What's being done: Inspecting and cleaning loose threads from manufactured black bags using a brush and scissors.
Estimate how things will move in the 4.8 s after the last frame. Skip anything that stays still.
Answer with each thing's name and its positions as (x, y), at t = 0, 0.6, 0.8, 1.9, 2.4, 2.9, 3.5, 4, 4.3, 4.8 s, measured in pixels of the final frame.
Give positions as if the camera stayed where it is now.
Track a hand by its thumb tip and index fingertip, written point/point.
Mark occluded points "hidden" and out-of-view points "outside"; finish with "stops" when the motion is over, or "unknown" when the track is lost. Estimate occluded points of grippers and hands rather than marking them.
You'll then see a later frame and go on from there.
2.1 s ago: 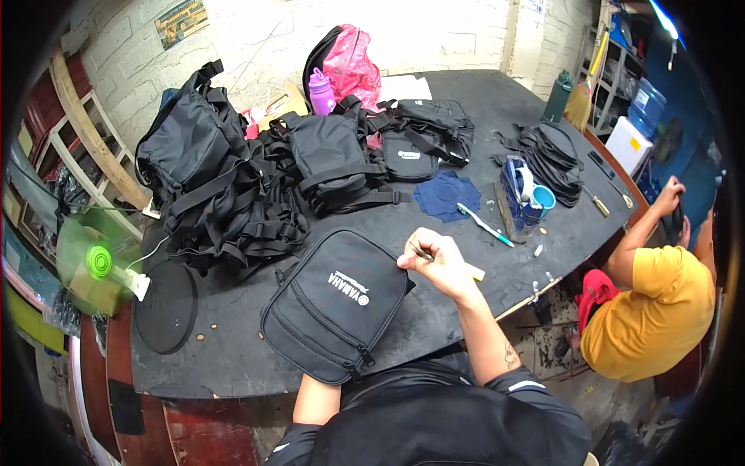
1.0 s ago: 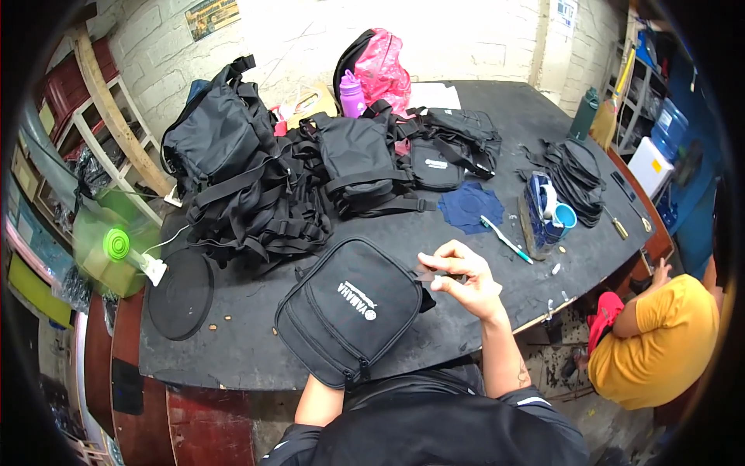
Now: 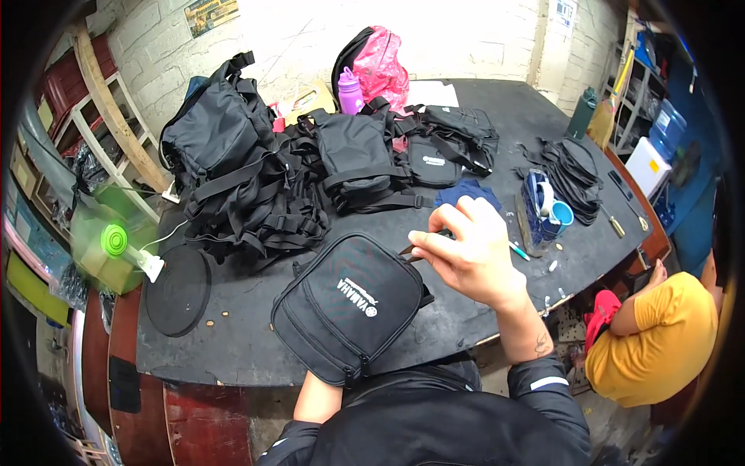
black Yamaha leg bag: (348, 306) (332, 250) (354, 225) (347, 221) (370, 284) (366, 289) (367, 292) (363, 296) stops
green-handled thread snips: (419, 246) (423, 272) (424, 277) (426, 256) (446, 182) (437, 205) (447, 226) (455, 242) (447, 220) (441, 241)
left hand: (385, 290)/(378, 261) (368, 259)/(348, 227) (362, 238)/(354, 212) (359, 237)/(348, 213) (360, 263)/(349, 237) (377, 281)/(367, 256) (380, 284)/(372, 261) (387, 278)/(380, 256) (381, 287)/(374, 266) (399, 292)/(377, 257)
right hand: (422, 255)/(420, 239) (422, 289)/(410, 304) (423, 266)/(397, 282) (403, 267)/(404, 271) (425, 194)/(429, 205) (417, 204)/(413, 221) (442, 221)/(443, 220) (429, 241)/(437, 238) (437, 224)/(440, 220) (444, 254)/(450, 230)

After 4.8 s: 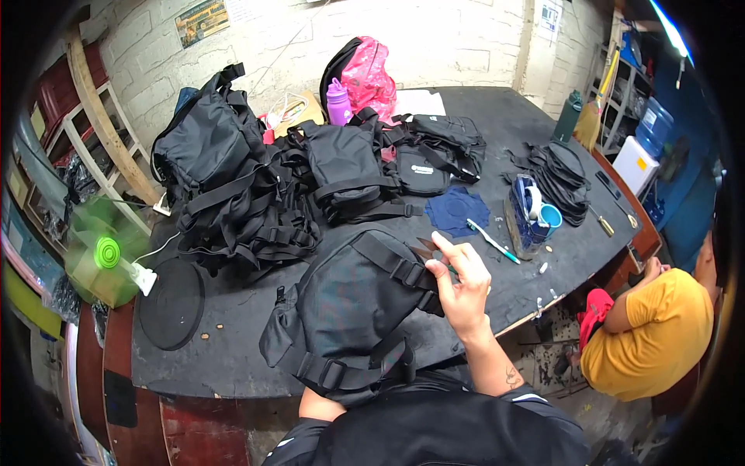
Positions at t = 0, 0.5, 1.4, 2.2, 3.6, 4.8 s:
black Yamaha leg bag: (353, 306) (353, 309) (358, 313) (359, 312) (374, 279) (364, 287)
green-handled thread snips: (431, 249) (425, 254) (453, 235) (437, 256) (475, 248) (475, 248)
left hand: (391, 301)/(368, 268) (388, 296)/(374, 261) (367, 296)/(361, 278) (355, 297)/(347, 278) (394, 293)/(396, 265) (400, 285)/(397, 261)
right hand: (434, 262)/(438, 237) (431, 260)/(435, 236) (441, 240)/(440, 240) (436, 266)/(432, 247) (453, 240)/(458, 242) (473, 227)/(465, 231)

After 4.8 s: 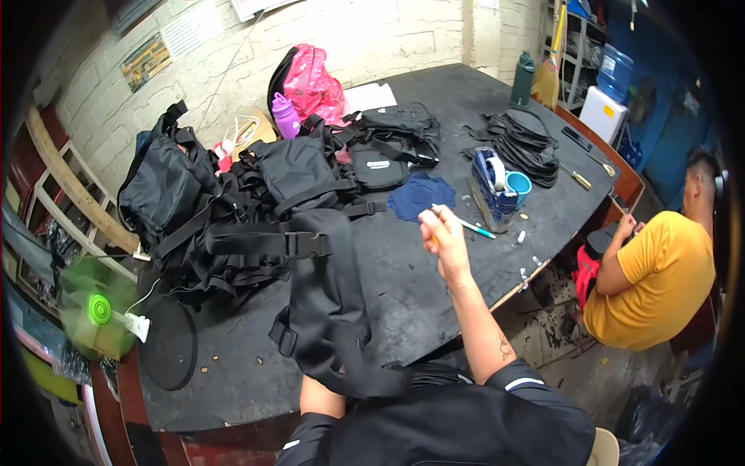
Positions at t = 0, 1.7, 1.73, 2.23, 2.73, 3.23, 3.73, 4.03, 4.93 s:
black Yamaha leg bag: (327, 297) (324, 312) (333, 318) (347, 252) (304, 251) (319, 275) (334, 270) (334, 249) (355, 289)
left hand: (361, 289)/(356, 265) (354, 288)/(350, 265) (354, 283)/(348, 258) (296, 281)/(315, 258) (278, 255)/(290, 242) (358, 290)/(355, 285) (369, 293)/(362, 298) (374, 303)/(361, 275) (335, 236)/(285, 212)
right hand: (430, 214)/(425, 219) (356, 286)/(337, 257) (352, 292)/(321, 278) (379, 175)/(347, 202) (388, 235)/(383, 239) (373, 182)/(373, 205) (350, 178)/(346, 192) (316, 201)/(323, 216) (354, 243)/(362, 242)

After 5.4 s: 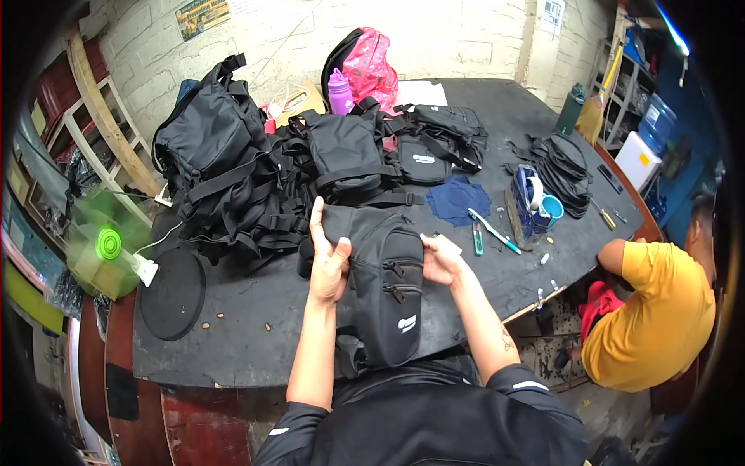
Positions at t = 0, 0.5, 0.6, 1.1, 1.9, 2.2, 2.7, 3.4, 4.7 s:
black Yamaha leg bag: (382, 280) (347, 275) (352, 296) (392, 272) (377, 260) (398, 247) (400, 252) (403, 264) (395, 290)
left hand: (347, 240)/(320, 204) (402, 255)/(399, 241) (390, 241)/(381, 238) (377, 203)/(374, 198) (284, 214)/(292, 204) (307, 213)/(326, 205) (331, 210)/(361, 212) (314, 201)/(328, 206) (308, 225)/(338, 219)
right hand: (420, 234)/(407, 238) (407, 243)/(410, 235) (413, 232)/(419, 225) (388, 246)/(396, 202) (439, 220)/(412, 213) (472, 185)/(452, 173) (471, 174)/(465, 182) (446, 209)/(438, 209) (450, 216)/(431, 222)

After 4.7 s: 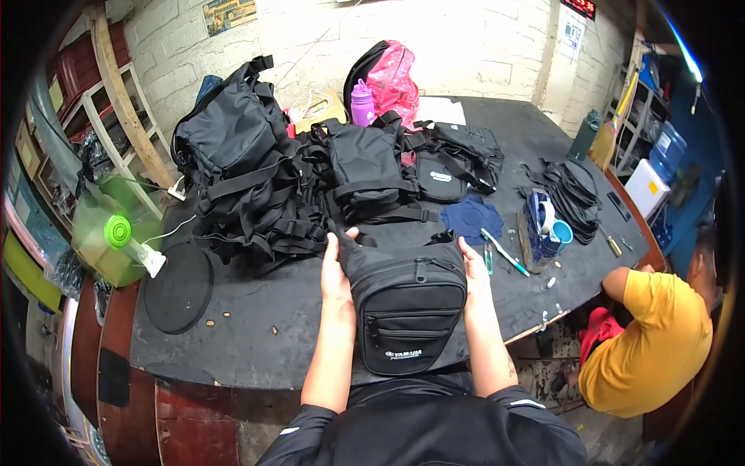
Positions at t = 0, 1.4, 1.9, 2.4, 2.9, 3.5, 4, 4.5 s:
black Yamaha leg bag: (405, 303) (400, 295) (404, 269) (401, 258) (400, 260) (410, 257) (402, 283) (389, 294)
left hand: (325, 233)/(356, 229) (302, 232)/(327, 224) (315, 211)/(339, 206) (323, 196)/(342, 199) (323, 190)/(346, 191) (356, 180)/(352, 196) (372, 154)/(396, 165) (337, 228)/(320, 239)
right hand: (463, 234)/(444, 239) (479, 222)/(463, 225) (481, 195)/(479, 208) (482, 196)/(470, 196) (472, 180)/(456, 180) (457, 181)/(451, 189) (425, 228)/(430, 191) (490, 216)/(500, 193)

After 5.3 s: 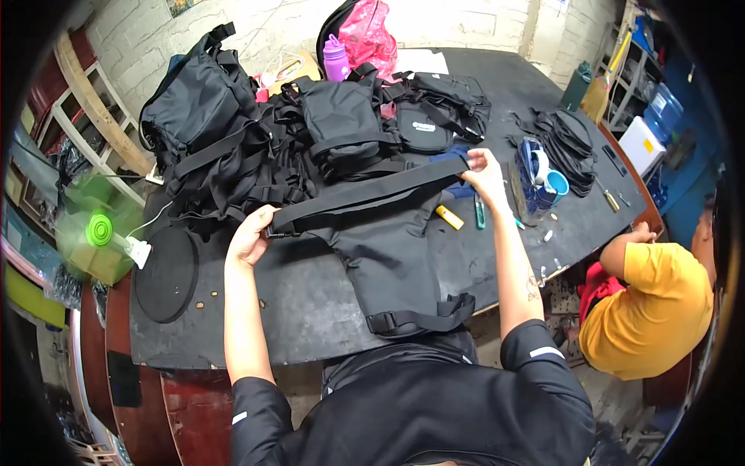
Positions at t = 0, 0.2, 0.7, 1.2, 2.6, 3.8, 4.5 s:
black Yamaha leg bag: (390, 256) (387, 257) (396, 260) (387, 255) hidden (398, 271) (401, 272)
yellow lighter: (449, 217) (449, 217) (449, 217) (449, 217) (412, 188) (407, 193) (425, 179)
left hand: (270, 208)/(280, 212) (274, 221)/(276, 221) (385, 170)/(391, 161) (411, 176)/(416, 154) unknown
right hand: (458, 175)/(466, 158) (449, 179)/(458, 169) (457, 192)/(469, 177) (476, 211)/(479, 210) (398, 181)/(408, 178) (389, 186)/(403, 183) (405, 173)/(408, 177)

